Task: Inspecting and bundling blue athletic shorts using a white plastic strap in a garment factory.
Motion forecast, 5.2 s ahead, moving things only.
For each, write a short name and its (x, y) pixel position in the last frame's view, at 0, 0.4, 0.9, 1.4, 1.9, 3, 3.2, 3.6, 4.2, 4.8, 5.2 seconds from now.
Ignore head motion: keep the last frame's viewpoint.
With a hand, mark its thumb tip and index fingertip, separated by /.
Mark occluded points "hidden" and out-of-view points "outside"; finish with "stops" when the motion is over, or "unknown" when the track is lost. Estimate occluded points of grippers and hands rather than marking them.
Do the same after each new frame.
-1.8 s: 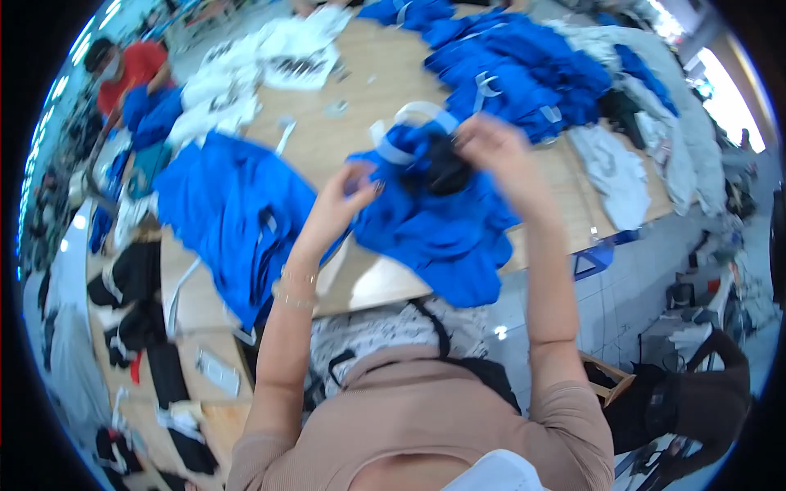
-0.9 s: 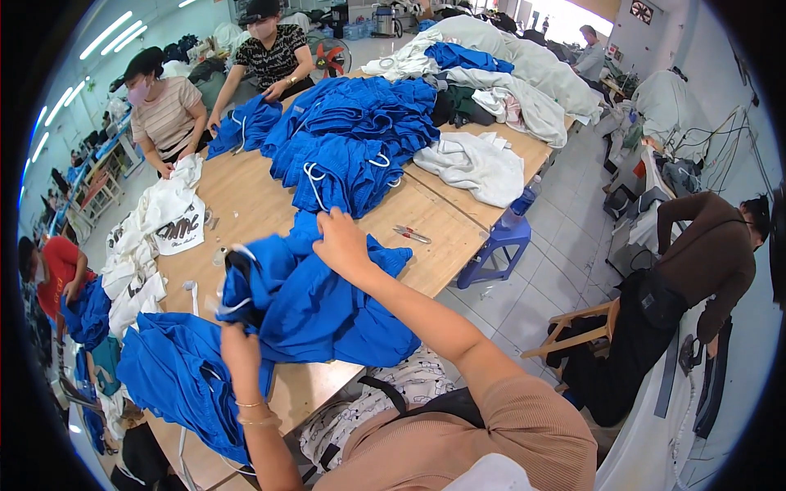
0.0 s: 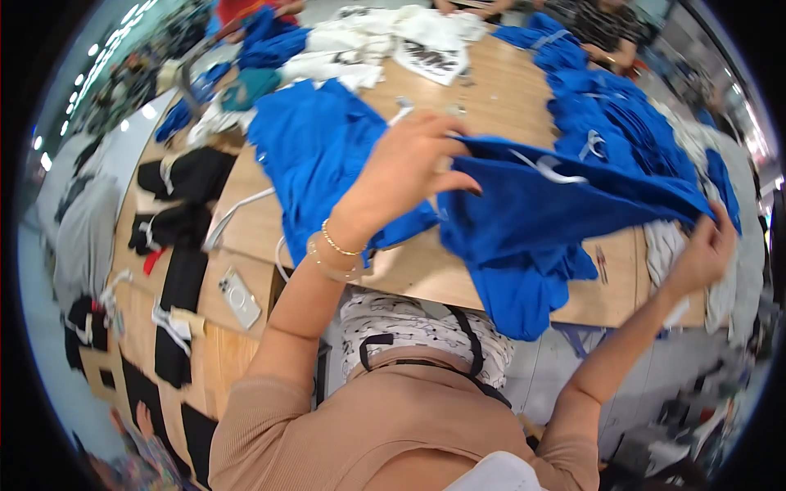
blue athletic shorts: (547, 203) (545, 171) (403, 78) (313, 134) (356, 147) stops
blue athletic shorts: (522, 295) (522, 295) (522, 295) (522, 295) (522, 295) (490, 203) (493, 222) (516, 228) (508, 179) (491, 201) (494, 204)
left hand: (460, 167)/(446, 157) (421, 36)/(428, 47) outside (321, 196)/(312, 198) (302, 221)/(309, 209) (417, 181)/(429, 178) (432, 163)/(430, 152) (488, 198)/(494, 186) (451, 90)/(469, 84) (517, 116)/(517, 128) (497, 162)/(496, 155)
right hand: (698, 205)/(698, 192) (705, 77)/(691, 59) (556, 51)/(536, 15) (583, 243)/(576, 236) (565, 263)/(567, 270) (599, 194)/(593, 191) (589, 206)/(585, 209) (587, 209)/(585, 216) (631, 205)/(622, 178) (529, 177)/(540, 180) (567, 162)/(555, 161)

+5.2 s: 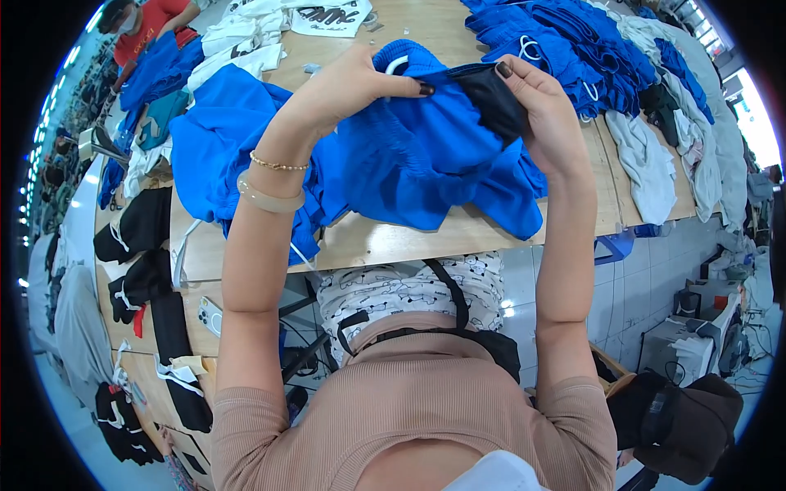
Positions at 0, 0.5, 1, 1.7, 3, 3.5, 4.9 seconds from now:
blue athletic shorts: (424, 141) (440, 147) (442, 154) (458, 145) (429, 176) (440, 185) (441, 192)
left hand: (413, 93)/(413, 87) (441, 90)/(440, 87) (383, 116)/(391, 96) (382, 94)/(398, 97) (418, 156)/(416, 142) (405, 127)/(406, 136) (411, 121)/(429, 124)
right hand: (497, 71)/(482, 73) (497, 80)/(482, 85) (525, 70)/(507, 75) (566, 129)/(562, 129) (447, 135)/(429, 115) (458, 155)/(457, 158) (454, 116)/(443, 129)

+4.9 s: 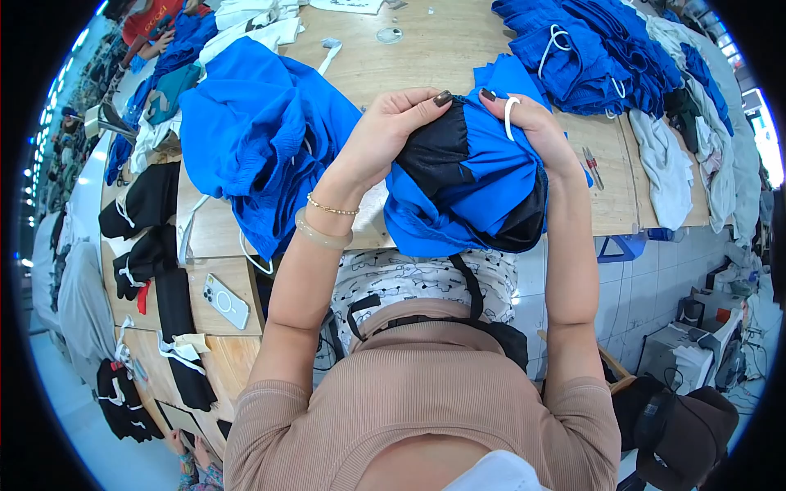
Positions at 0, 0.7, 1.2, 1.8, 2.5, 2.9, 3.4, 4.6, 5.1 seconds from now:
blue athletic shorts: (467, 178) (477, 145) (379, 105) (372, 48) (222, 117) (254, 116) (280, 101) (345, 87) (345, 87)
blue athletic shorts: (535, 206) (535, 206) (535, 206) (535, 206) (535, 206) (535, 206) (535, 206) (535, 206) (467, 147)
red thread snips: (592, 168) (592, 168) (592, 168) (592, 168) (592, 168) (592, 168) (592, 168) (592, 168) (611, 188)
left hand: (441, 101)/(459, 106) (446, 110)/(449, 94) (295, 44)/(299, 19) outside (235, 136)/(229, 108) (284, 113)/(282, 87) (297, 69)/(295, 64) (290, 69)/(299, 45) (430, 209)/(444, 202)
right hand: (486, 100)/(473, 112) (513, 97)/(504, 81) (616, 90)/(595, 59) (652, 70)/outside (573, 122)/(554, 96) (521, 137)/(502, 121) (354, 136)/(338, 98) (605, 210)/(619, 199) (595, 191)/(603, 197)

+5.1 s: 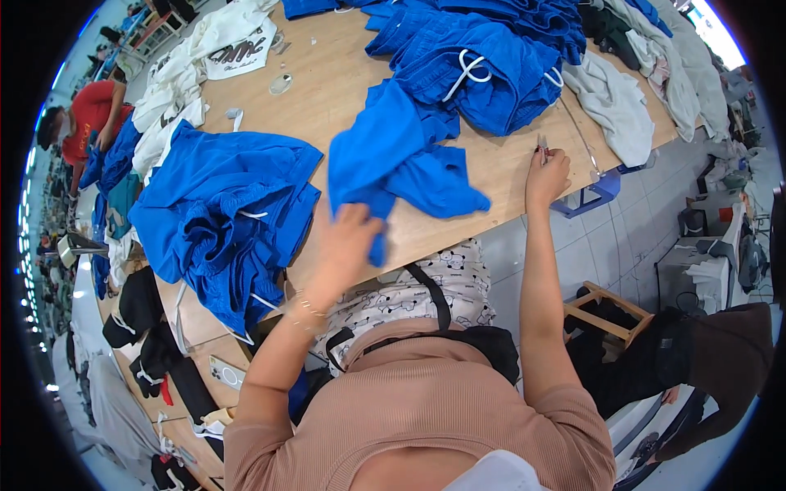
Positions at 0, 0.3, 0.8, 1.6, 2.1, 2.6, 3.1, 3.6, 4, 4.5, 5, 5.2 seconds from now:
blue athletic shorts: (381, 166) (346, 174) (365, 148) (372, 181) (373, 182) (323, 135) (354, 126) (341, 148) (346, 111) (380, 189) (391, 189) (376, 189)
red thread snips: (543, 150) (542, 149) (523, 166) stops
left hand: (365, 240)/(376, 229) (334, 250)/(333, 219) (340, 200)/(315, 159) (368, 248)/(396, 213) (314, 145)/(313, 140) (204, 89)/(208, 85) (201, 103)/(219, 98) (267, 98)/(274, 40) (176, 164)/(170, 133) (292, 202)/(288, 177) (337, 161)/(336, 152) (323, 139)/(334, 130)
right hand: (539, 152)/(550, 155) (546, 151)/(559, 152) (404, 180)/(394, 161) (423, 256)/(418, 228) (445, 215)/(441, 202) (439, 109)/(437, 73) (465, 50)/(457, 49) (278, 74)/(255, 41) outside (471, 148)/(472, 138) (386, 199)/(384, 195) (368, 183)/(373, 174)

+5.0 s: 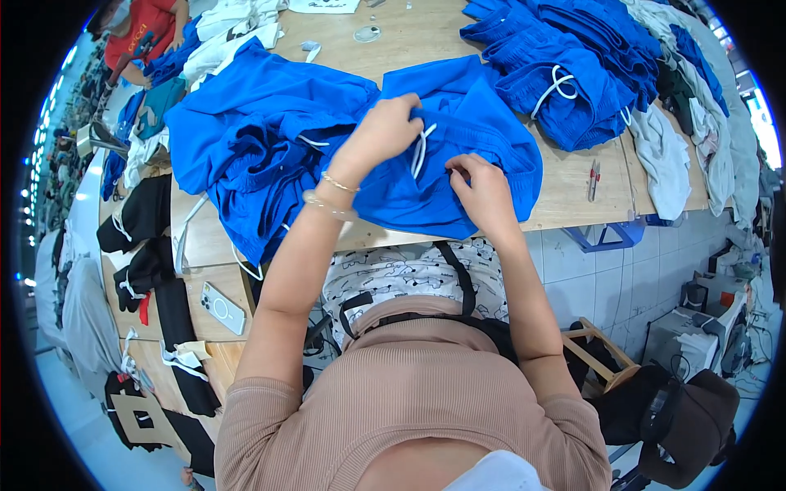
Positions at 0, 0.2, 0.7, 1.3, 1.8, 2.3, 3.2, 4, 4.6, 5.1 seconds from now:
blue athletic shorts: (448, 166) (440, 160) (437, 168) (441, 179) (444, 173) (416, 168) (419, 175) (426, 186) (422, 183) (452, 154)
left hand: (413, 121)/(412, 112) (420, 91)/(430, 88) (432, 116)/(431, 112) (437, 114)/(442, 131) (402, 143)/(402, 107) (350, 100)/(371, 96) (415, 142)/(413, 127) (379, 91)/(391, 108) (384, 92)/(390, 113) (409, 113)/(406, 99)
right hand: (451, 172)/(449, 167) (444, 150)/(450, 143) (491, 113)/(472, 110) (496, 114)/(469, 113) (533, 108)/(513, 97) (508, 140)/(503, 117) (435, 123)/(432, 121) (473, 163)/(476, 140) (470, 156)/(455, 137) (503, 87)/(474, 72)

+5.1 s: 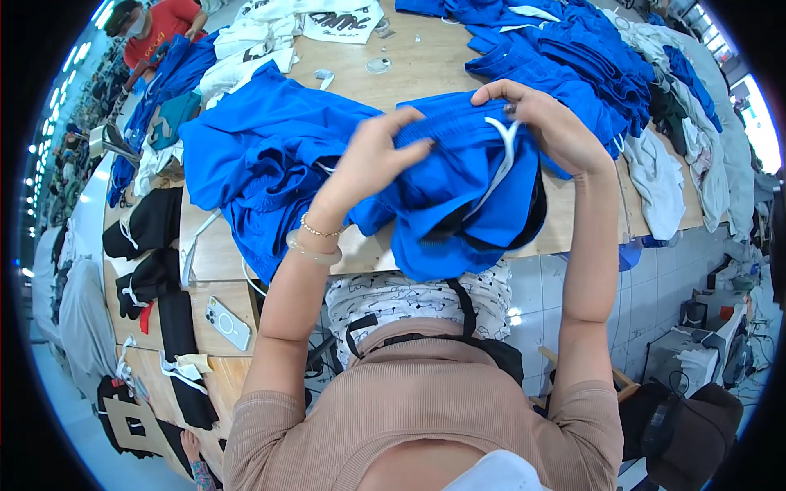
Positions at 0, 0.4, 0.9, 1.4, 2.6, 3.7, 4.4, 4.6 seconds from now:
blue athletic shorts: (461, 184) (423, 124) (528, 171) (205, 66) (274, 147) (243, 150) stops
blue athletic shorts: (448, 116) (448, 116) (448, 116) (448, 116) (420, 153) (415, 157) (448, 158) (452, 160)
left hand: (423, 145)/(419, 132) (283, 47)/(288, 28) (490, 96)/outside unknown
right hand: (507, 123)/(482, 109) (563, 100)/(556, 74) (597, 28)/outside (544, 85)/(512, 52) (461, 178)/(453, 172) (459, 150)/(461, 129) (564, 123)/(555, 113) (566, 134)/(559, 128)

